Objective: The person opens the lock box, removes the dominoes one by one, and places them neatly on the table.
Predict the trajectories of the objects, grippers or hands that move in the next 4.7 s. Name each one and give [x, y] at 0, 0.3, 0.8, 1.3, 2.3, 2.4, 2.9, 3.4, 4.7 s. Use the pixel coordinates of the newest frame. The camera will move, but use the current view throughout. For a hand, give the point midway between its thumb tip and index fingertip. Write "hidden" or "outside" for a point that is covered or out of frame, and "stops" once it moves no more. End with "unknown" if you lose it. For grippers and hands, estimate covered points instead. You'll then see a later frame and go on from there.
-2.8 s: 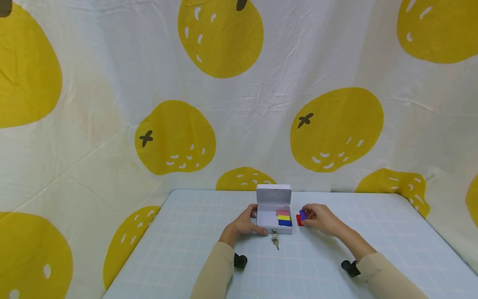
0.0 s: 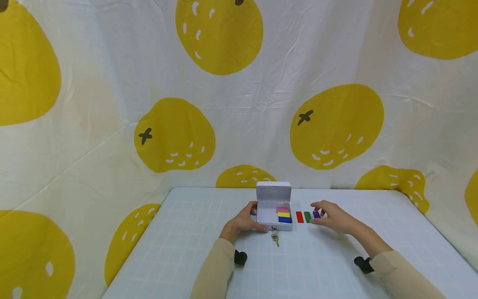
blue domino: [285, 220] [285, 220] [285, 220] [285, 220] [285, 220] [280, 220] [278, 220] [271, 219] [270, 218]
right hand: [311, 217] [302, 218] [292, 220] [282, 218] [280, 223] [280, 223] [276, 223] [270, 222] [270, 221]

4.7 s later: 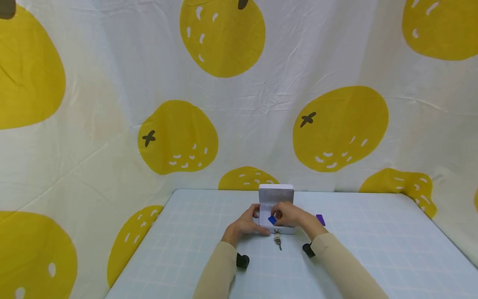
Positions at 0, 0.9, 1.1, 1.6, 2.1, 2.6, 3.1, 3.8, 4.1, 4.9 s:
blue domino: [273, 220] [270, 218] [270, 218] [269, 217] [268, 215] [273, 214] [281, 213] [292, 214] [296, 214] [313, 215]
right hand: [272, 223] [268, 222] [269, 222] [268, 221] [268, 219] [273, 218] [281, 219] [292, 219] [296, 219] [312, 222]

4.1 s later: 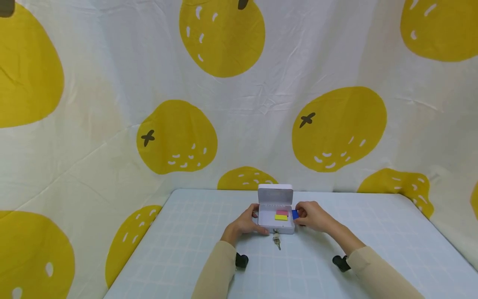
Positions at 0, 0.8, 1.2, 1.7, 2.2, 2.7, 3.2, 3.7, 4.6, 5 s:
blue domino: [295, 214] [311, 215] [318, 217] [325, 218] stops
right hand: [295, 219] [311, 221] [318, 222] [325, 223] [328, 222] [328, 222] [328, 222] [329, 221] [324, 221] [311, 222]

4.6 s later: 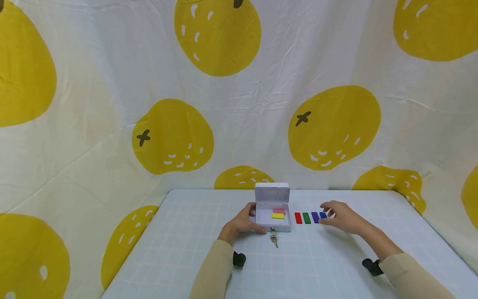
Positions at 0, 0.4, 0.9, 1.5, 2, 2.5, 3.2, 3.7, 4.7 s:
yellow domino: [278, 216] [278, 216] [278, 216] [278, 216] [276, 215] [268, 217] [264, 217] stops
right hand: [320, 218] [307, 220] [293, 220] [276, 218] [271, 216] [270, 217] [266, 220] [261, 220] [261, 219]

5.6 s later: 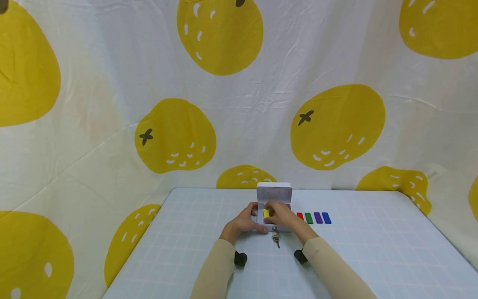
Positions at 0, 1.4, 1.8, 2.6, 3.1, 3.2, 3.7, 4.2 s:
yellow domino: [266, 213] [270, 211] [274, 211] [282, 211] [290, 211] [292, 211] [304, 212] [316, 212]
right hand: [264, 218] [269, 215] [273, 215] [281, 216] [289, 215] [291, 216] [303, 217] [315, 218]

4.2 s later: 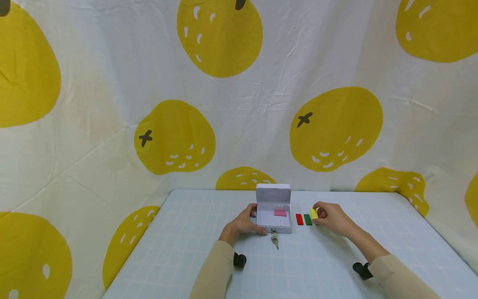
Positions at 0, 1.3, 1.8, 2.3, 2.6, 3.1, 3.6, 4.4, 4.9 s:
yellow domino: [314, 213] [334, 216] stops
right hand: [313, 219] [334, 220] [333, 220] [334, 221] [334, 221] [338, 223] [333, 221] [305, 220] [293, 221]

